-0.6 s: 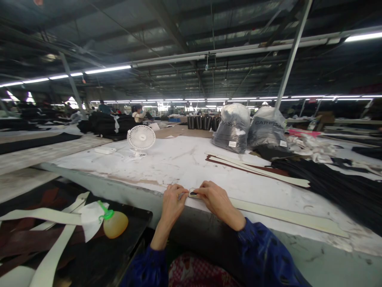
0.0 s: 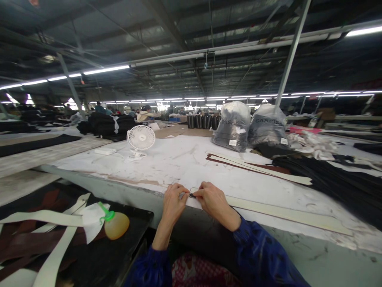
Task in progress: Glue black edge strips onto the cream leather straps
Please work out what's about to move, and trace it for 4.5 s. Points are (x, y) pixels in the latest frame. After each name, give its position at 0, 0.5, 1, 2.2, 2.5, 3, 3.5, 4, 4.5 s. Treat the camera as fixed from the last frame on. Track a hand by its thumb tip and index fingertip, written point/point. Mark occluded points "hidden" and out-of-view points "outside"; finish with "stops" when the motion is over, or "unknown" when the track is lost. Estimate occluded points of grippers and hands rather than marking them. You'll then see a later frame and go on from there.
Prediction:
black edge strip: (192, 195) (193, 196) hidden (218, 201) (215, 200) stops
left hand: (187, 192)/(190, 194) (185, 191)/(189, 193) (186, 197)/(196, 193) (186, 200)/(199, 196) (178, 187)/(182, 181) (191, 195)/(195, 192) (192, 195)/(196, 197) (190, 190)/(190, 195) (190, 192)/(189, 194)
right hand: (197, 194)/(193, 197) (197, 194)/(193, 197) (200, 194)/(195, 194) (227, 199)/(216, 200) (228, 200)/(217, 200) (228, 200)/(217, 200) (228, 200)/(217, 201) (230, 200)/(218, 203) (229, 200)/(219, 204)

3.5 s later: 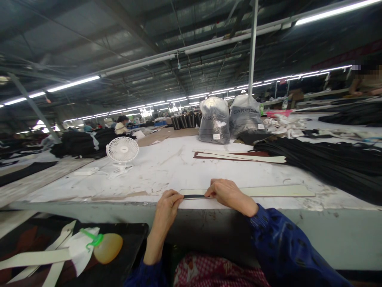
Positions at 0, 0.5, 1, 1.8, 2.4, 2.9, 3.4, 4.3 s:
black edge strip: (202, 196) (202, 196) (202, 196) (202, 196) (227, 193) (236, 195) stops
left hand: (181, 197)/(185, 198) (178, 193)/(179, 197) (179, 194)/(178, 197) (169, 185)/(172, 186) (199, 194)/(208, 189) (199, 198)/(213, 196) (198, 198)/(213, 196) (234, 195)/(241, 195)
right hand: (215, 193)/(205, 197) (216, 193)/(207, 198) (215, 194)/(208, 199) (214, 193)/(205, 197) (234, 190)/(226, 190) (248, 193)/(240, 194) stops

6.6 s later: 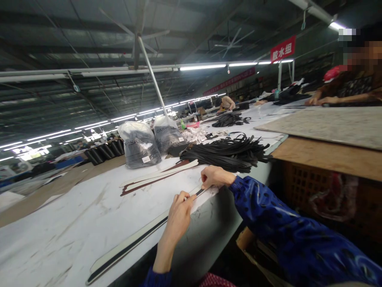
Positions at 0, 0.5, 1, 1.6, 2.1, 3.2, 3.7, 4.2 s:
cream leather strap: (166, 218) (166, 218) (166, 218) (166, 218) (166, 218) (187, 241) hidden hidden
black edge strip: (166, 221) (166, 220) (166, 218) (167, 218) (167, 217) (188, 244) hidden hidden
left hand: (189, 202)/(198, 195) (196, 199)/(200, 189) (198, 198)/(202, 191) (197, 198)/(202, 191) (197, 199)/(202, 191) (185, 217)/(187, 204) (152, 228)/(155, 213) (99, 257)/(100, 243)
right hand: (204, 186)/(204, 183) (210, 182)/(208, 179) (210, 180)/(208, 177) (216, 182)/(212, 182) (215, 179)/(213, 180) (216, 220)/(223, 224) unknown

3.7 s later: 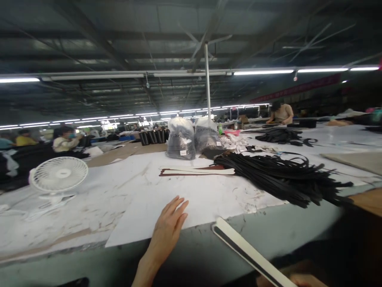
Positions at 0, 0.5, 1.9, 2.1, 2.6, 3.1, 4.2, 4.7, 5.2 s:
cream strap with brown back: hidden hidden (150, 227) (169, 221) stops
cream strap with brown back: hidden hidden (170, 215) (172, 209) (179, 204) (186, 204) stops
cream strap with brown back: hidden hidden (162, 197) (162, 197) (162, 197) (172, 190) (186, 195) stops
cream strap with brown back: hidden hidden (170, 190) (170, 190) (170, 190) (170, 190) (178, 182) (181, 186) (184, 186)
left hand: (184, 215)/(188, 203) (140, 217)/(141, 207) (147, 222)/(148, 212) (147, 223)/(148, 209) (142, 220)/(147, 207) (150, 210)/(151, 211) (151, 202)/(155, 197) (153, 203)/(156, 197) (152, 207)/(154, 197)

